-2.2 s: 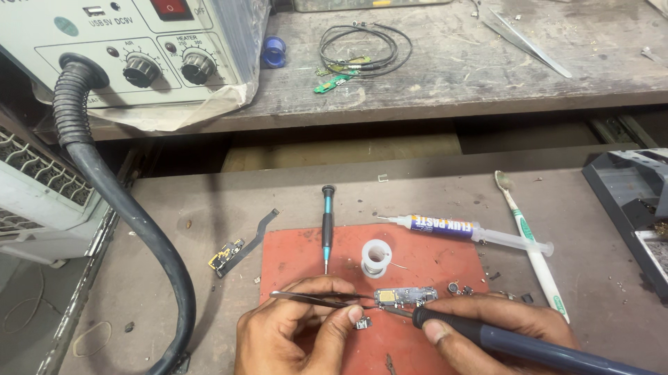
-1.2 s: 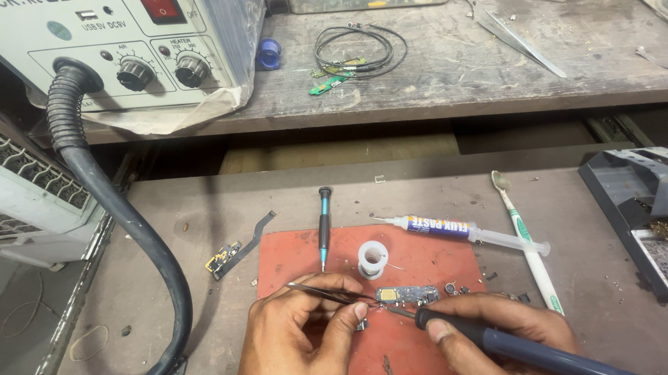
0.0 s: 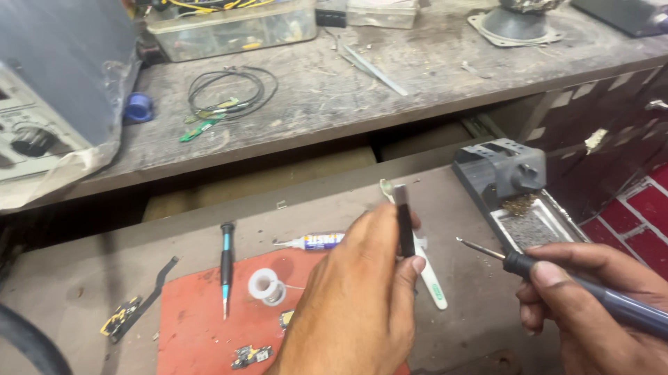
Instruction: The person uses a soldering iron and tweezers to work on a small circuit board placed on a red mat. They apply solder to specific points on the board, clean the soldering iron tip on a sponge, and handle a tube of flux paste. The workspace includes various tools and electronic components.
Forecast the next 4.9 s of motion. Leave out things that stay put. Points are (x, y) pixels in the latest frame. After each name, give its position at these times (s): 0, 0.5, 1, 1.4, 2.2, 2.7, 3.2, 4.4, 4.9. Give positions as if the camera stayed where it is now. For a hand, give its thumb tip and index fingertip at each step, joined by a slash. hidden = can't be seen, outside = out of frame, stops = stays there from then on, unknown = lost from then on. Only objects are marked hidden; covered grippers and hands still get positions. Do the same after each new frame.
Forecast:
blue-grey soldering iron: (584, 293) (608, 315) outside outside outside outside outside outside outside
dark metal tweezers: (405, 229) (433, 250) hidden hidden hidden hidden hidden hidden hidden
left hand: (416, 259)/(407, 219) (402, 286)/(395, 274) (514, 246)/(508, 234) (585, 166)/(601, 144) (608, 164)/(615, 144) stops
right hand: (545, 269)/(534, 254) (535, 293)/(532, 281) (665, 275)/(653, 258) (660, 236)/(662, 213) (656, 204)/(661, 190) (651, 210)/(647, 196) (647, 215)/(655, 200) (651, 206)/(648, 194) (642, 215)/(649, 202)

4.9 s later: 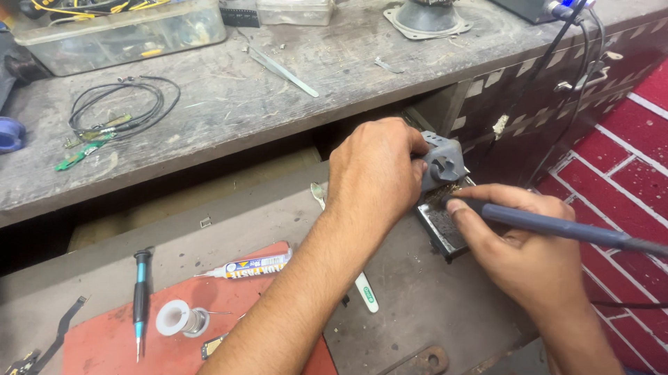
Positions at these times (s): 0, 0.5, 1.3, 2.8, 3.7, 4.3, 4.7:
blue-grey soldering iron: (543, 224) (541, 217) (563, 249) (411, 312) (400, 312) stops
white solder wire spool: (181, 319) (181, 319) (181, 319) (165, 362) (185, 363) (188, 359) (190, 360)
left hand: (422, 168)/(427, 147) (421, 169)/(425, 148) (424, 170)/(433, 147) outside/(167, 339) outside/(189, 342) outside/(182, 344) outside/(186, 349)
right hand: (458, 206)/(465, 192) (457, 201)/(459, 189) (552, 241)/(521, 232) (380, 319)/(366, 299) (368, 320)/(353, 303) stops

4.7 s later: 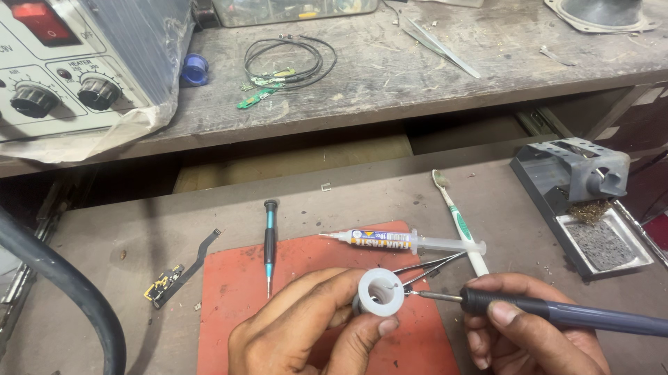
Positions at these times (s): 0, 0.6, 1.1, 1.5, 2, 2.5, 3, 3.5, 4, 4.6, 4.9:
blue-grey soldering iron: (543, 311) (542, 312) (543, 311) (543, 312) (544, 312) (543, 312) (535, 316) (536, 314) (556, 305) (512, 313) (491, 312)
dark metal tweezers: (428, 267) (428, 267) (428, 267) (428, 267) (428, 267) (428, 267) (428, 267) (428, 267) (428, 268) (286, 249) (269, 298)
white solder wire spool: (380, 293) (378, 293) (390, 298) (392, 300) (391, 297) (391, 296) (308, 249) (302, 253) stops
left hand: (379, 317)/(377, 281) (373, 315)/(374, 280) (383, 321)/(378, 282) (389, 325)/(378, 285) (388, 320)/(377, 280) (389, 316)/(378, 277) (307, 262)/(302, 242) (309, 272)/(301, 233) (388, 290)/(397, 285) (296, 275)/(292, 252) (292, 314)/(296, 290)
right hand: (500, 310)/(482, 290) (498, 312)/(481, 292) (495, 309)/(480, 290) (494, 308)/(479, 291) (494, 311)/(479, 293) (491, 314)/(480, 294) (500, 311)/(497, 293) (500, 308)/(500, 288) (533, 300)/(525, 278) (491, 311)/(486, 294) (450, 306)/(448, 289)

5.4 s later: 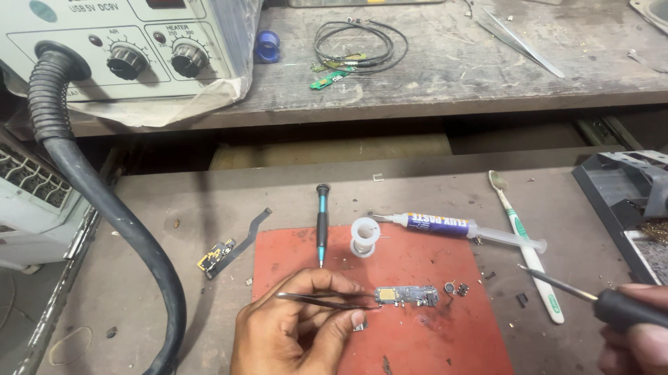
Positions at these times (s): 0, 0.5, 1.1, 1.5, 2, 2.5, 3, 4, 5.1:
blue-grey soldering iron: (621, 309) (540, 328) (514, 337) (512, 339) (509, 339) (476, 364) (473, 363) (475, 357) (481, 354)
dark metal tweezers: (327, 299) (329, 302) (324, 304) (326, 305) (325, 307) (325, 308) (323, 306) (323, 305) (313, 303)
left hand: (347, 312)/(348, 290) (350, 316)/(352, 297) (348, 316)/(349, 300) (342, 320)/(345, 297) (345, 320)/(350, 304) (345, 318)/(350, 302) (347, 317)/(350, 304) (345, 317)/(348, 301) (340, 314)/(339, 295)
right hand: (620, 321)/(612, 301) (493, 317)/(492, 299) (448, 332)/(449, 313) (442, 333)/(446, 315) (439, 332)/(447, 315) (435, 346)/(443, 326) (429, 346)/(439, 328) (436, 341)/(442, 324) (442, 338)/(448, 323)

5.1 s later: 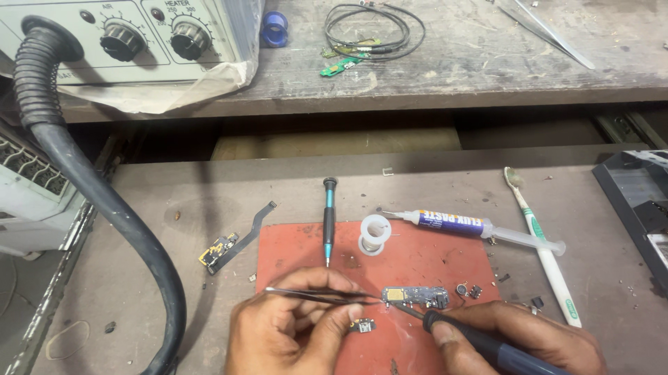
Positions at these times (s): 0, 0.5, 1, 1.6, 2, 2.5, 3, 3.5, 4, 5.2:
blue-grey soldering iron: (493, 350) (492, 337) (492, 336) (551, 337) (558, 343) (541, 347) (538, 351) (500, 355) (491, 356) (475, 352)
dark metal tweezers: (320, 296) (248, 287) (242, 285) (333, 286) (367, 290) (385, 293) (384, 296) (385, 301) stops
left hand: (347, 306)/(346, 287) (274, 299)/(269, 269) (274, 294)/(267, 263) (359, 300)/(358, 278) (389, 306)/(388, 287) (410, 310)/(411, 295) stops
right hand: (451, 332)/(457, 318) (459, 326)/(459, 310) (461, 327)/(461, 311) (511, 309)/(519, 307) (510, 317)/(515, 307) (504, 333)/(508, 322) (493, 336)/(504, 326) outside/(491, 340) outside/(481, 338) outside/(474, 340)

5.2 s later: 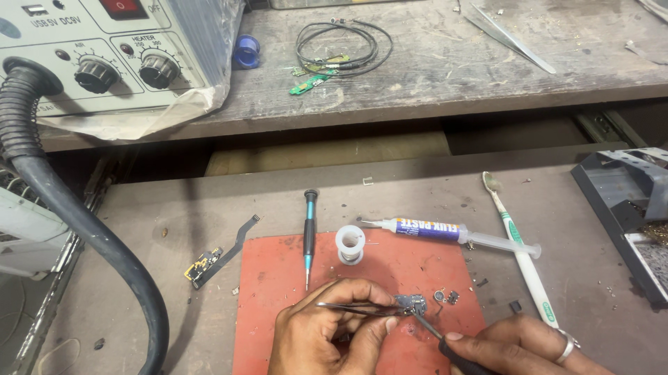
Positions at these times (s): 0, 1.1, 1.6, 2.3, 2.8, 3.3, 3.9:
blue-grey soldering iron: (455, 355) (441, 350) stops
right hand: outside/(454, 343) (448, 370)/(451, 347) (444, 363)/(452, 365) (457, 372)/(450, 351) (452, 372)/(448, 348) (445, 368)/(446, 348) (451, 372)/(450, 347)

